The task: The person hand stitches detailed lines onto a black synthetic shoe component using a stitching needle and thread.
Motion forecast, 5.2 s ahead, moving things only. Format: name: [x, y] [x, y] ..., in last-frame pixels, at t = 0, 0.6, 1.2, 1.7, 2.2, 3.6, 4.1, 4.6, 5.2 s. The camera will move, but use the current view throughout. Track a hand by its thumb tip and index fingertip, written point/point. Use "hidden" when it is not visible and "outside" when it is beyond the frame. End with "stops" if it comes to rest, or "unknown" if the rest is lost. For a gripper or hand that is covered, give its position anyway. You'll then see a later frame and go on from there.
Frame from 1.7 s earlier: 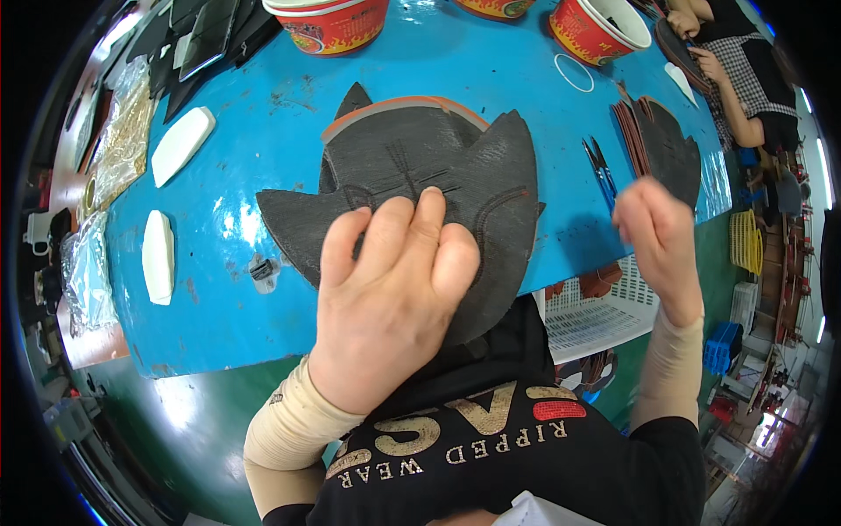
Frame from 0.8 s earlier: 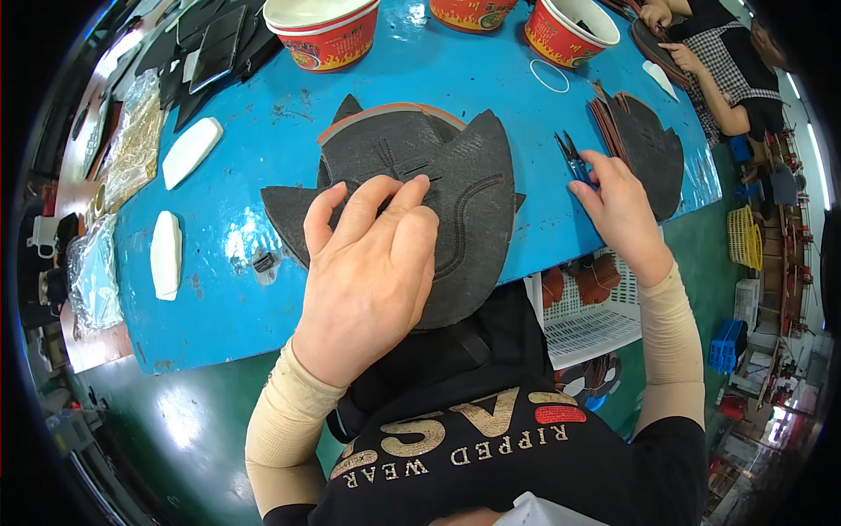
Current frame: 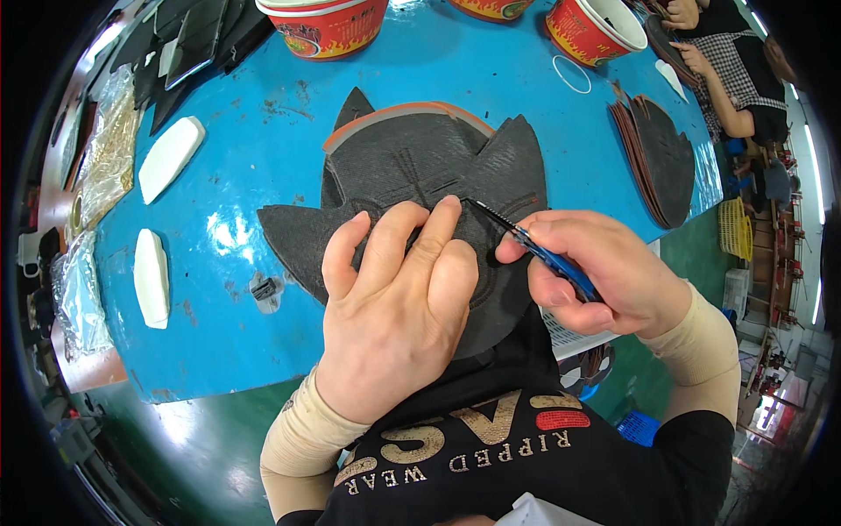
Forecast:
blue-handled thread snips: [539, 250] [541, 271] [559, 260] [475, 162] [615, 290] [611, 188] stops
thin black strip: hidden hidden hidden hidden hidden hidden hidden [464, 356] [436, 364]
left hand: [442, 274]/[453, 261] [446, 274]/[454, 262] [438, 275]/[450, 261] [432, 274]/[446, 260] [434, 264]/[446, 261] [431, 269]/[441, 258] [432, 258]/[443, 247] [444, 370]/[453, 355] [435, 367]/[427, 358]
right hand: [537, 225]/[508, 262] [509, 229]/[501, 275] [545, 210]/[522, 245] [468, 193]/[480, 149] [588, 301]/[596, 282] [477, 196]/[480, 173] [463, 192]/[464, 172] [457, 358]/[475, 343] [456, 355]/[494, 346]

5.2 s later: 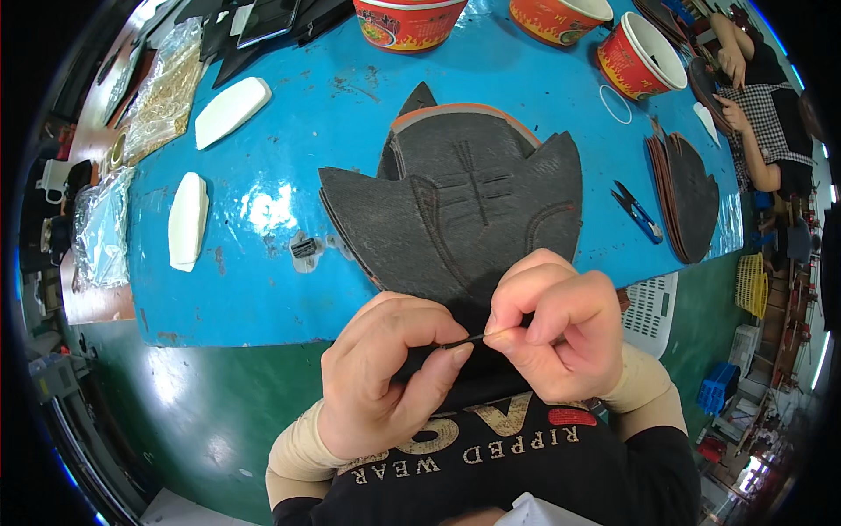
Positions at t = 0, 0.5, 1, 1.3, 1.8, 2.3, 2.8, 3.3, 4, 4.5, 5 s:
blue-handled thread snips: [639, 213] [639, 213] [639, 213] [639, 213] [639, 213] [636, 205] [658, 215] [526, 250] [520, 247] [529, 225] [485, 156]
thin black strip: [465, 341] [479, 194] [456, 189] [459, 190] [465, 183] [471, 185] [472, 184] hidden hidden hidden hidden
left hand: [460, 348]/[457, 333] [424, 322]/[433, 316] [426, 310]/[433, 301] [424, 280]/[433, 271] [440, 256]/[449, 246] [435, 249]/[443, 237] [444, 245]/[455, 233] [447, 249]/[452, 237] [450, 251]/[453, 239] [446, 252]/[451, 240] [439, 251]/[443, 246]
right hand: [484, 335]/[525, 326] [507, 196]/[537, 182] [484, 186]/[506, 180] [483, 187]/[505, 177] [482, 189]/[499, 181] [632, 205]/[643, 183] [661, 211]/[652, 180] [525, 212]/[501, 224] [512, 210]/[495, 220] [537, 205]/[517, 198] [476, 177]/[477, 122]

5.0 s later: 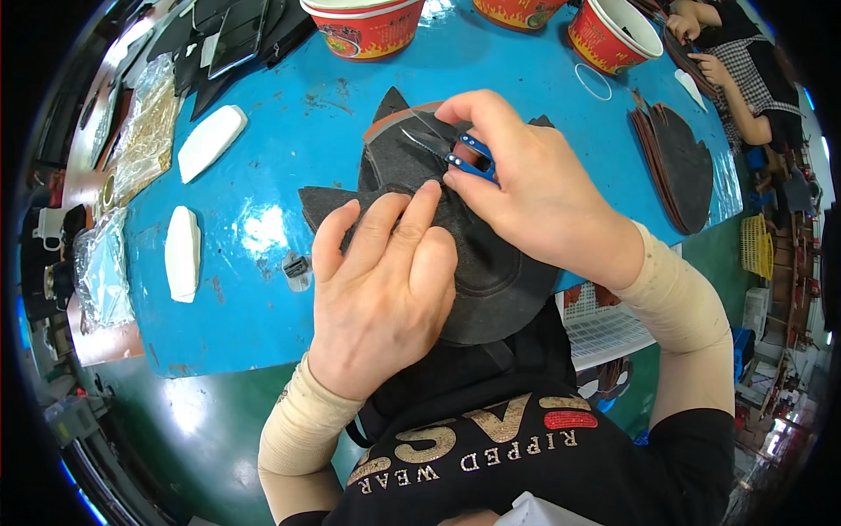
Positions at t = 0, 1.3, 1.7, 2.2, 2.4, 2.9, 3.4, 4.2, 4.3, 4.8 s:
blue-handled thread snips: [460, 153] [661, 275] [639, 313] [625, 204] [625, 204] [625, 204] [625, 204] [625, 204] [625, 204] [652, 221]
thin black strip: hidden hidden hidden [503, 344] [496, 337] [452, 204] [453, 207] [452, 200] [452, 201] [456, 193]
left hand: [427, 254]/[429, 249] [424, 254]/[434, 245] [398, 251]/[406, 240] [471, 349]/[472, 342] [487, 354]/[473, 341] [435, 305]/[431, 276] [434, 302]/[431, 277] [425, 270]/[439, 251] [424, 268]/[439, 251] [429, 263]/[439, 247]
right hand: [455, 176]/[447, 120] [645, 294]/[639, 241] [627, 329]/[619, 298] [593, 268]/[601, 243] [508, 325]/[510, 318] [484, 196]/[487, 190] [482, 200]/[484, 195] [556, 187]/[555, 161] [614, 186]/[619, 157] [658, 210]/[638, 196]

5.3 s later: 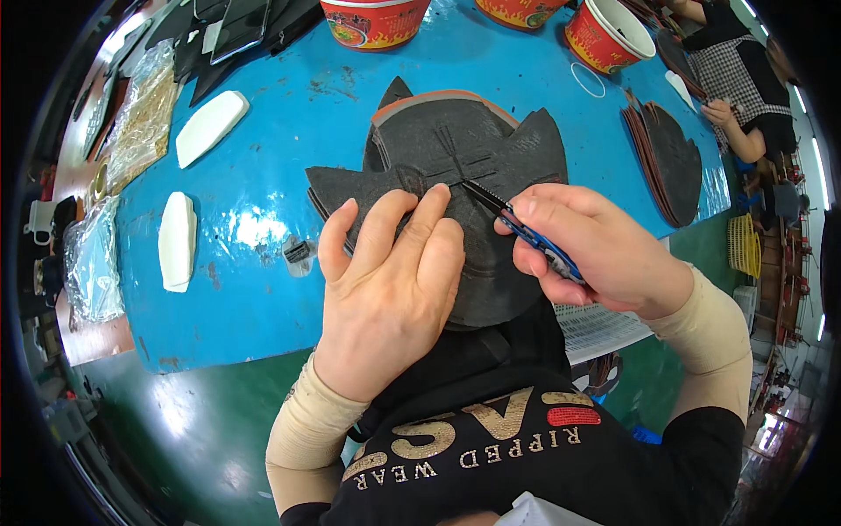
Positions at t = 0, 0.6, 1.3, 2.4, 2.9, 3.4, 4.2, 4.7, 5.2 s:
blue-handled thread snips: [526, 233] [496, 221] [540, 144] [625, 292] [634, 195] [612, 158] stops
right hand: [518, 201]/[506, 242] [500, 213]/[508, 248] [500, 161]/[514, 125] [615, 294]/[617, 289] [618, 191]/[622, 171] [624, 163]/[630, 156] [477, 217]/[470, 191] [489, 199]/[477, 169] [590, 155]/[600, 157]

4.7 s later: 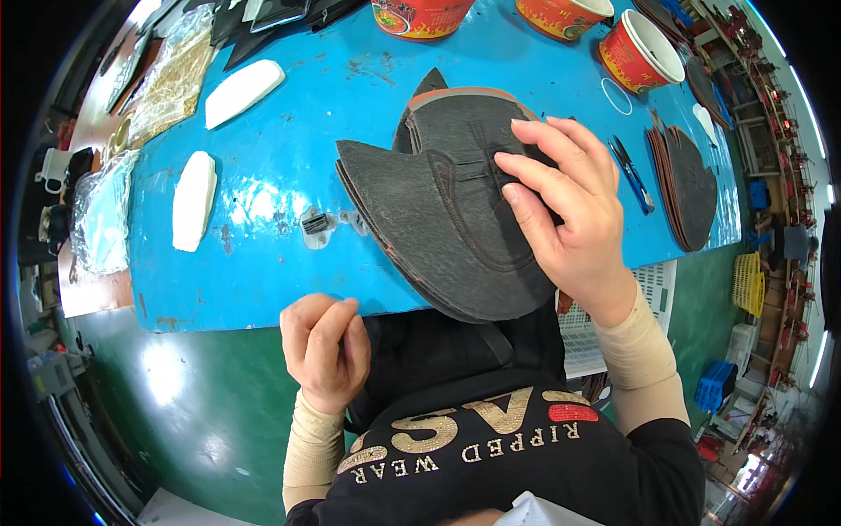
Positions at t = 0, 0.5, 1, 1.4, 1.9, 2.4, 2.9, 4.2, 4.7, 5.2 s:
small bundle of black strips: [314, 225] [314, 225] [322, 221] [388, 297] [459, 299] [485, 311] hidden hidden hidden hidden
left hand: [347, 311]/[348, 300] [332, 301]/[331, 289] [317, 234]/[310, 201] [348, 299]/[367, 259] [437, 309]/[445, 282] [490, 334]/[483, 291] [472, 310]/[485, 282] [484, 262]/[501, 239] [490, 301]/[509, 281] [491, 350]/[497, 314]
right hand: [513, 196]/[506, 165] [613, 168]/[622, 171] [608, 174]/[610, 158] [552, 238]/[566, 218] [467, 304]/[489, 278] [493, 315]/[512, 270] [555, 253]/[579, 226] [559, 218]/[528, 191] [539, 264]/[547, 238] [492, 334]/[509, 318]

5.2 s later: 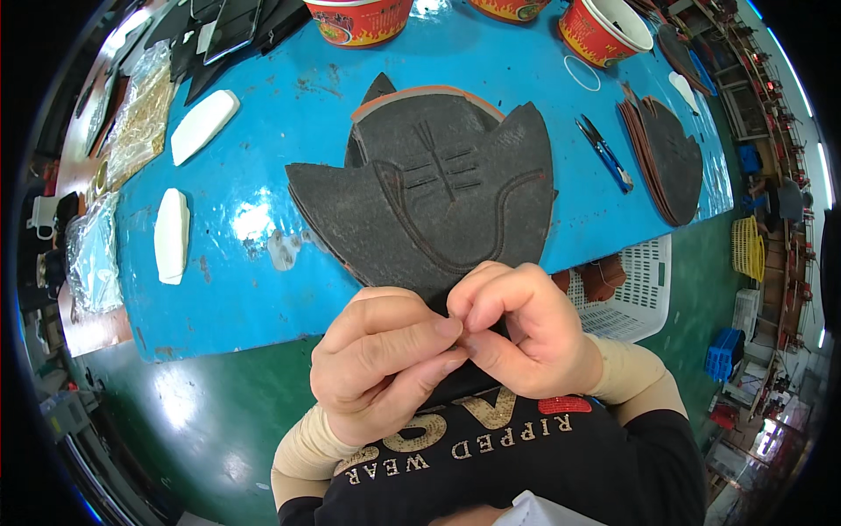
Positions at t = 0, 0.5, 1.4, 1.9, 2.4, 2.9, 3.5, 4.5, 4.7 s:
small bundle of black strips: hidden hidden [425, 267] [424, 303] [418, 327] hidden hidden hidden hidden
thin black strip: hidden hidden hidden hidden [436, 309] [429, 203] [438, 199] [424, 197] [426, 198]
left hand: [459, 355]/[454, 322] [406, 310]/[414, 294] [430, 293]/[407, 244] [424, 307]/[425, 276] [438, 315]/[431, 294] [407, 308]/[417, 291] [411, 279]/[423, 266] [403, 250]/[412, 236] [363, 263]/[370, 257]
right hand: [457, 339]/[470, 324] [472, 219]/[487, 203] [454, 271]/[472, 212] [445, 310]/[468, 261] [462, 304]/[486, 263] [468, 206]/[459, 197] [471, 214]/[451, 198] [473, 217]/[448, 195] [530, 177]/[528, 149]

